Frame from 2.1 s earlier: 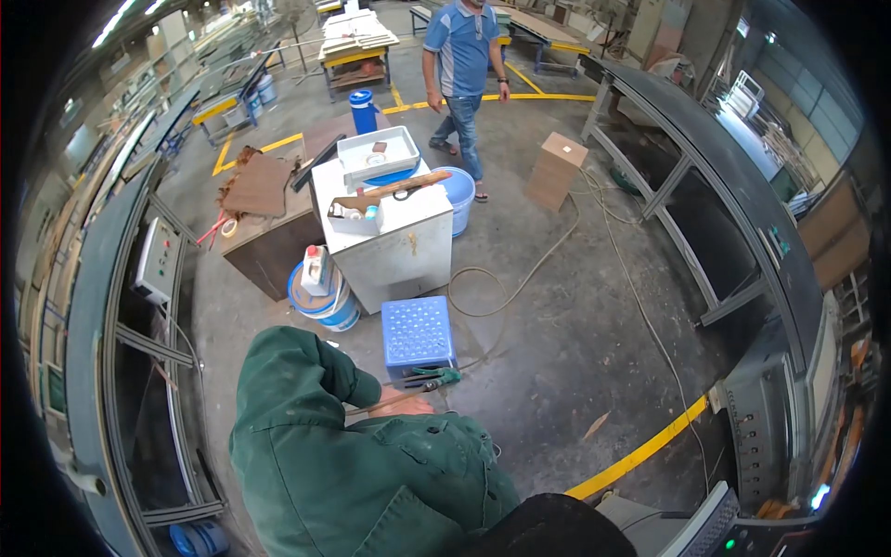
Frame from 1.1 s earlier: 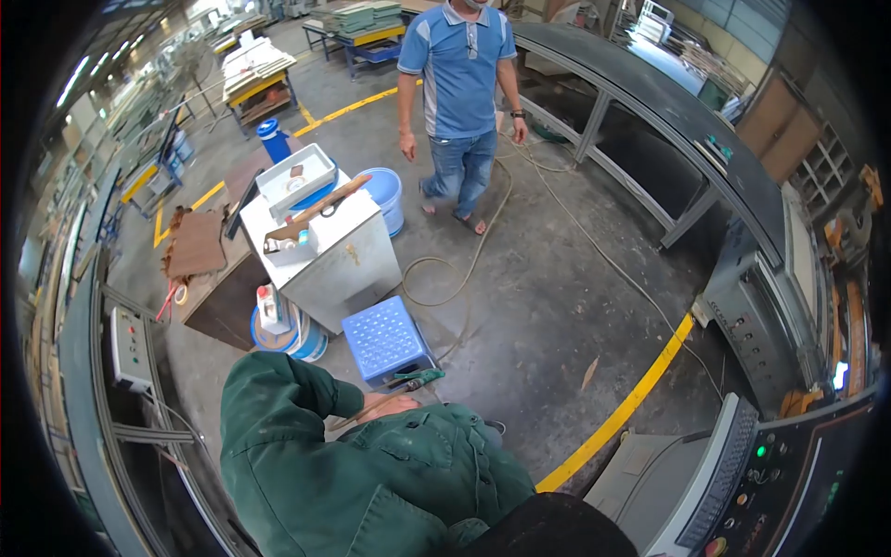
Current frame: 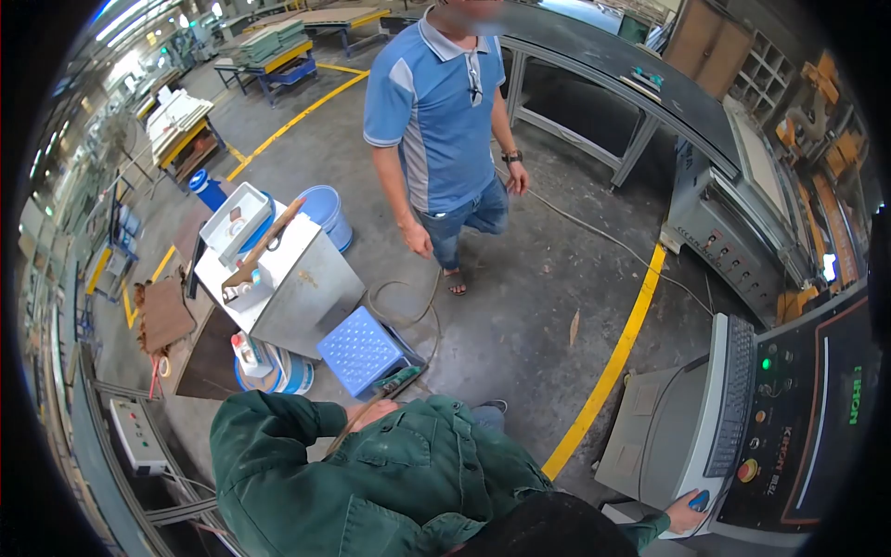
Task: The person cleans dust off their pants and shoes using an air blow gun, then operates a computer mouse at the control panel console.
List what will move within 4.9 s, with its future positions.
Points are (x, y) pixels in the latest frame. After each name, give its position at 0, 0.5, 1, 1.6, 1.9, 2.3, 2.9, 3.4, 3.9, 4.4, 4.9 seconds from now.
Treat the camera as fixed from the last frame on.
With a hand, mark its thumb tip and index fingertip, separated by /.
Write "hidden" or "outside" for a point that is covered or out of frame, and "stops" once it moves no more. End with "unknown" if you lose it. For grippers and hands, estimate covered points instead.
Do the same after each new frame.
green air blow gun with long nozzle and hose: (400, 377) (400, 378) (399, 377) (401, 378) (399, 377) (400, 375) hidden hidden hidden (408, 386) (450, 399)

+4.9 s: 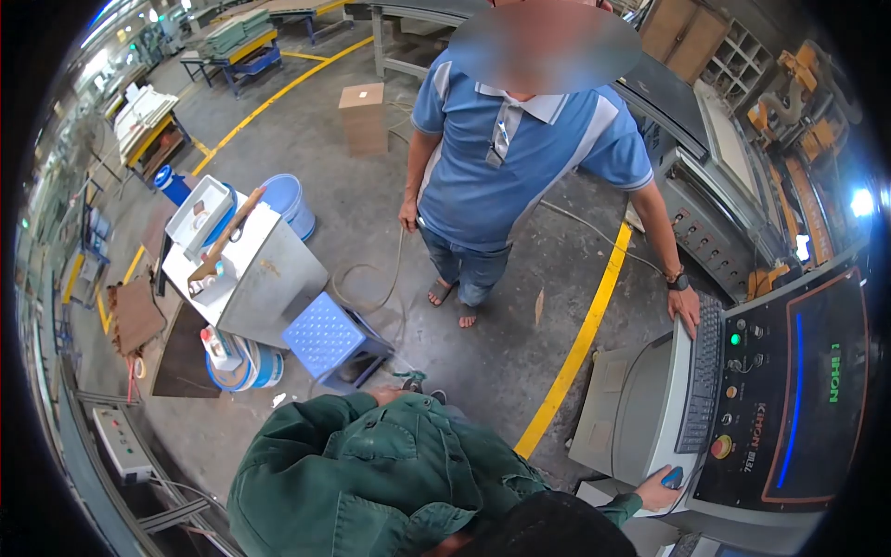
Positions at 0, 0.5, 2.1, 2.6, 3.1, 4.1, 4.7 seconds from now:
green air blow gun with long nozzle and hose: (412, 380) hidden hidden hidden hidden (521, 401) (550, 400)

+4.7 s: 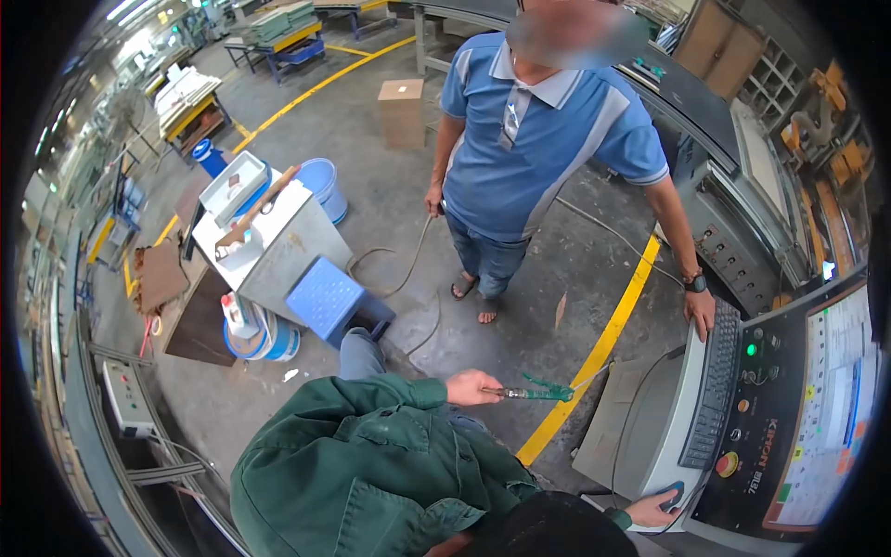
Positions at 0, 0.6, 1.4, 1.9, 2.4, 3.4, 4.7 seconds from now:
green air blow gun with long nozzle and hose: (554, 391) (558, 397) (549, 373) (513, 354) (435, 345) (472, 303) (587, 326)
left hand: (497, 401)/(501, 397) (497, 408)/(502, 401) (496, 394)/(498, 392) (467, 393)/(473, 394) (416, 333)/(418, 311) (340, 314)/(350, 318) (449, 417)/(452, 415)

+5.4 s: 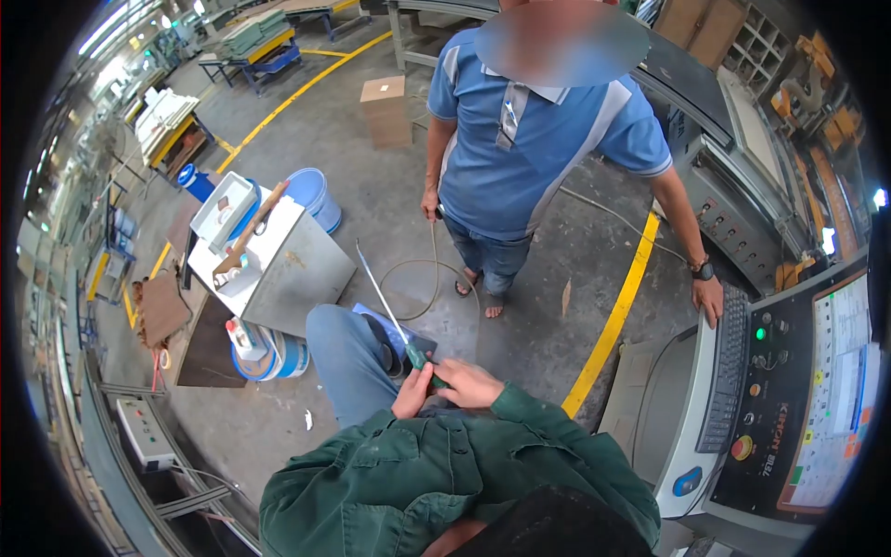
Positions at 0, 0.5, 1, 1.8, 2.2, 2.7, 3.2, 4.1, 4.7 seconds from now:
green air blow gun with long nozzle and hose: (419, 359) (365, 345) (435, 357) (471, 335) (435, 321) (431, 343) (421, 376) (261, 311) (461, 319)
left hand: (429, 367)/(437, 360) (356, 350)/(386, 346) (431, 364)/(417, 345) (475, 333)/(451, 333) (436, 323)/(397, 320) (431, 349)/(400, 347) (414, 394)/(419, 371) (291, 321)/(276, 315) (442, 333)/(448, 335)
right hand: (442, 389)/(434, 366) (489, 365)/(485, 357) (535, 379)/(536, 370) (533, 413)/(534, 410) (509, 409)/(513, 408) (482, 403)/(487, 402) (490, 410)/(495, 413) (475, 388)/(479, 380) (463, 319)/(469, 298)

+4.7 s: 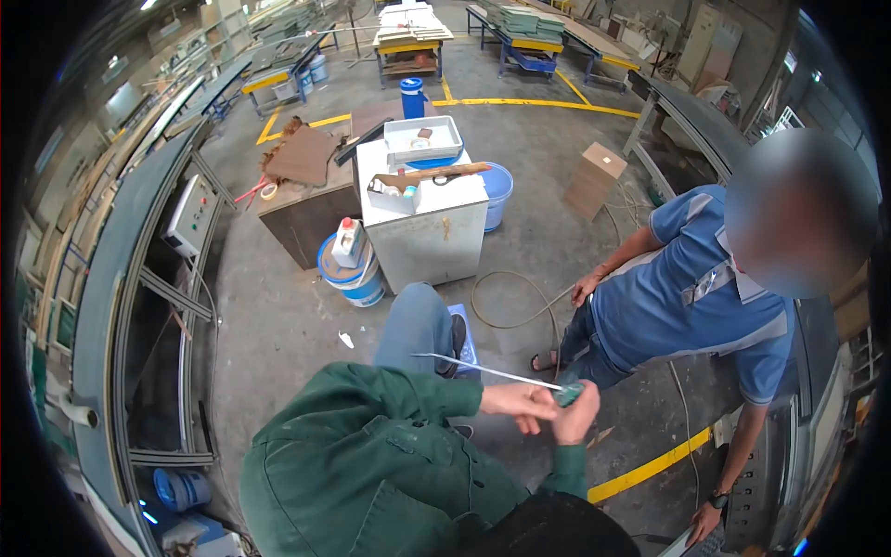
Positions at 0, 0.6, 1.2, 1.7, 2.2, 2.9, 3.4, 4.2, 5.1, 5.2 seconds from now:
green air blow gun with long nozzle and hose: (567, 395) (652, 473) (651, 476) (588, 446) (594, 426) (581, 467) (504, 472) (518, 445) (501, 366) (504, 363)
left hand: (554, 395)/(548, 399) (450, 501)/(513, 517) (474, 501)/(512, 515) (472, 359)/(481, 335) (471, 317)/(472, 304) (465, 320)/(465, 308) unknown
right hand: (562, 396)/(583, 386) (643, 478)/(661, 462) (645, 480)/(660, 466) (583, 459)/(598, 447) (587, 440)/(605, 428) (577, 486)/(588, 473) (518, 501)/(533, 497) (511, 448)/(509, 453) (496, 370)/(507, 372) (499, 367)/(510, 370)

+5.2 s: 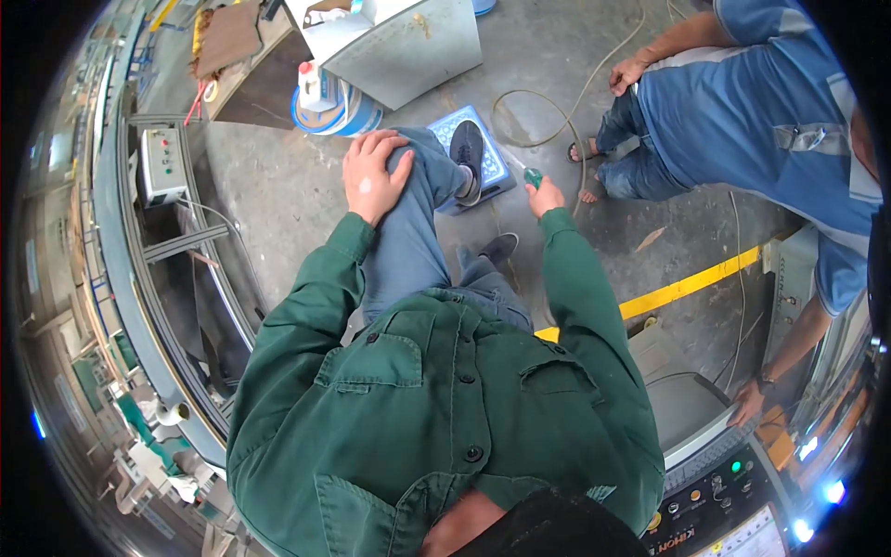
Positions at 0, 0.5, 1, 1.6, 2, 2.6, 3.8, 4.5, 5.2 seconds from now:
green air blow gun with long nozzle and hose: (533, 178) (533, 176) (572, 244) (578, 160) (512, 109) (483, 136) (576, 260) (537, 218) (523, 219)
left hand: (409, 154)/(403, 142) (413, 149)/(406, 137) (401, 149)/(395, 137) (536, 199)/(533, 182) (561, 251)/(563, 240) (566, 259)/(576, 231) (571, 235)/(570, 229) (458, 80)/(522, 96) (446, 91)/(506, 103)
right hand: (528, 185)/(543, 185) (527, 184)/(542, 183) (566, 248)/(571, 246) (574, 170)/(583, 167) (509, 125)/(528, 116) (483, 155)/(498, 140) (566, 269)/(569, 259) (588, 252)/(591, 231) unknown

